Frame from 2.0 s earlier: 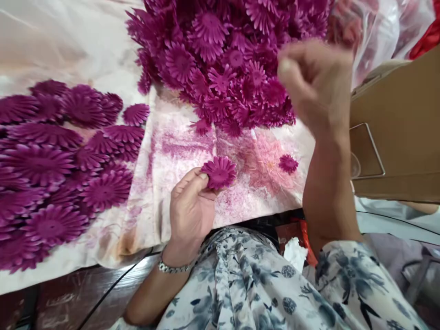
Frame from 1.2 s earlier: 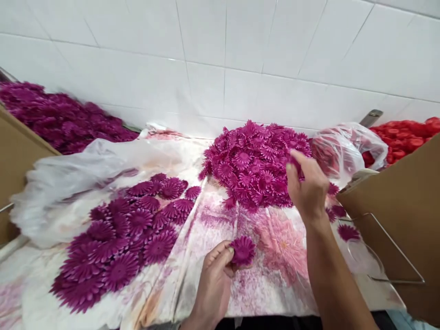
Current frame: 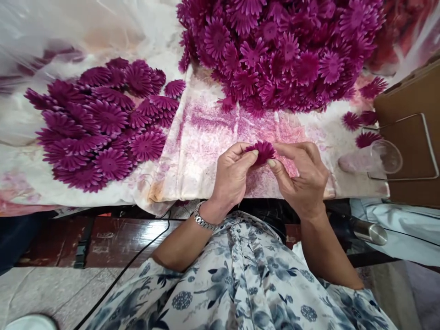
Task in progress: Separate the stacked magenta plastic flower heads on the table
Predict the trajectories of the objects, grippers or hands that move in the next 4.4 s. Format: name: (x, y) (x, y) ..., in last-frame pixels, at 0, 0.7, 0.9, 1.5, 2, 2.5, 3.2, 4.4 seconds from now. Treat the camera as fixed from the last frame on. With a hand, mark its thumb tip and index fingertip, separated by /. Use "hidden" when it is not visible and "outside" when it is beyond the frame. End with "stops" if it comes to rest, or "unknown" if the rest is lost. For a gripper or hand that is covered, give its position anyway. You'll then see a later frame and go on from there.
stack of magenta flower heads: (261, 152) (268, 156) (268, 155) (265, 142) (250, 135) (237, 148) hidden hidden
left hand: (262, 153)/(259, 152) (267, 154)/(262, 149) (266, 154)/(261, 150) (253, 141)/(256, 145) (225, 132)/(233, 134) (235, 146)/(233, 140) (239, 147)/(250, 146) unknown

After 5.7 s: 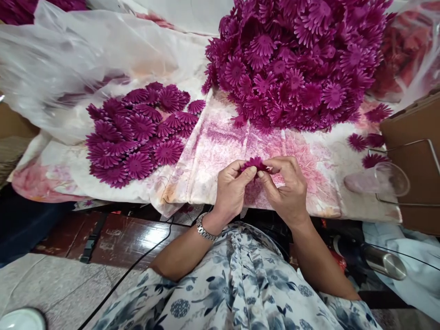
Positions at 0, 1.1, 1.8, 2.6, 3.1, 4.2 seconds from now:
stack of magenta flower heads: (254, 167) (262, 173) (253, 174) (258, 172) (253, 167) (263, 176)
left hand: (260, 168)/(256, 166) (260, 178)/(266, 167) (255, 171)/(257, 166) (261, 170)/(261, 162) (254, 166)/(256, 160) (266, 176)/(262, 170)
right hand: (263, 172)/(265, 163) (261, 176)/(266, 173) (301, 153)/(298, 152) (267, 167)/(266, 172) (302, 156)/(301, 151) (272, 171)/(269, 176)

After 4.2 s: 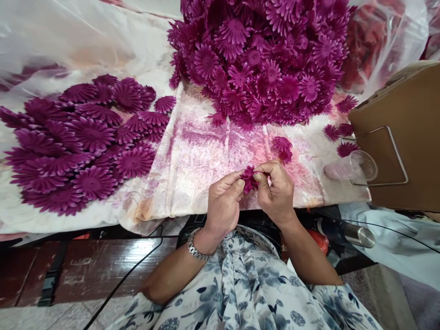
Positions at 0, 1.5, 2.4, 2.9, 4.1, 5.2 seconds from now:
stack of magenta flower heads: (249, 179) (243, 177) (243, 177) (240, 175) (240, 186) (235, 182)
left hand: (252, 180)/(248, 172) (244, 176)/(247, 175) (241, 176)/(245, 175) (237, 174)/(240, 170) (244, 181)/(238, 192) (237, 177)/(239, 177)
right hand: (258, 172)/(256, 177) (248, 173)/(247, 179) (244, 173)/(247, 178) (245, 176)/(249, 163) (248, 189)/(250, 177) (239, 188)/(237, 184)

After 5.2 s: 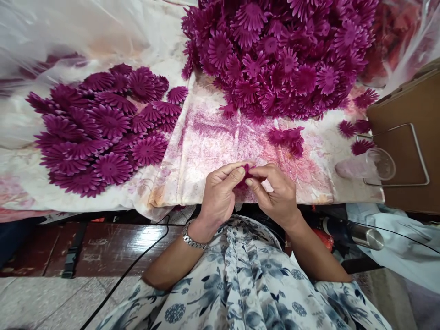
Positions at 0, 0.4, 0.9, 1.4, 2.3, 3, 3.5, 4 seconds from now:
stack of magenta flower heads: (245, 173) (250, 175) (246, 169) (245, 169) (249, 167) (247, 167) (244, 168) (234, 168)
left hand: (248, 168)/(249, 168) (249, 169)/(251, 166) (249, 171)/(246, 159) (255, 178)/(254, 164) (253, 172)/(254, 163) (252, 169)/(252, 163) (252, 171)/(249, 165) (236, 162)/(232, 163)
right hand: (249, 179)/(247, 175) (253, 174)/(255, 167) (254, 177)/(255, 173) (252, 171)/(248, 172) (254, 169)/(254, 170) (252, 170)/(252, 172) (255, 169)/(248, 172) (263, 172)/(260, 174)

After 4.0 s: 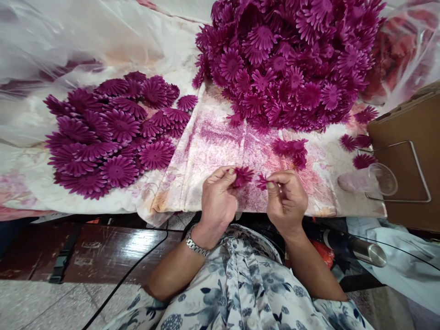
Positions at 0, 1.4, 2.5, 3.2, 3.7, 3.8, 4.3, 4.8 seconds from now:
stack of magenta flower heads: (241, 177) (250, 173) (254, 182) (249, 187) (250, 185) (247, 183) (251, 184) (263, 192)
left hand: (244, 171)/(239, 172) (253, 178)/(253, 179) (261, 187)/(260, 179) (253, 180)/(246, 195) (258, 187)/(255, 191) (256, 184)/(251, 190) (258, 188)/(250, 199) (264, 196)/(249, 202)
right hand: (270, 182)/(266, 184) (257, 180)/(252, 180) (263, 180)/(266, 181) (258, 186)/(258, 174) (260, 187)/(258, 182) (260, 187)/(257, 182) (257, 193)/(257, 191) (276, 183)/(275, 186)

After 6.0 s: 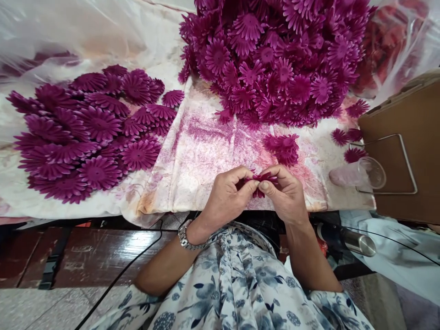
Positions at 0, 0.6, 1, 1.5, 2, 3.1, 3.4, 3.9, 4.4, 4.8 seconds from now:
stack of magenta flower heads: (260, 182) (256, 177) (243, 169) (252, 178) (254, 181) (253, 181) (251, 181) (247, 180) (246, 181) (248, 177)
single magenta flower head: hidden (267, 177) (297, 161) hidden hidden hidden hidden hidden hidden hidden
left hand: (258, 180)/(255, 189) (263, 183)/(254, 194) (240, 170)/(237, 187) (253, 184)/(255, 192) (253, 192)/(255, 199) (256, 186)/(259, 186) (250, 187)/(258, 188) (245, 185)/(249, 188) (247, 184)/(253, 181) (248, 186)/(249, 178)
right hand: (260, 182)/(263, 180) (268, 173)/(268, 191) (300, 162)/(288, 163) (257, 179)/(255, 175) (256, 186)/(256, 179) (263, 178)/(258, 185) (260, 180)/(262, 172) (299, 156)/(295, 153) (253, 181)/(248, 178) (256, 179)/(255, 179)

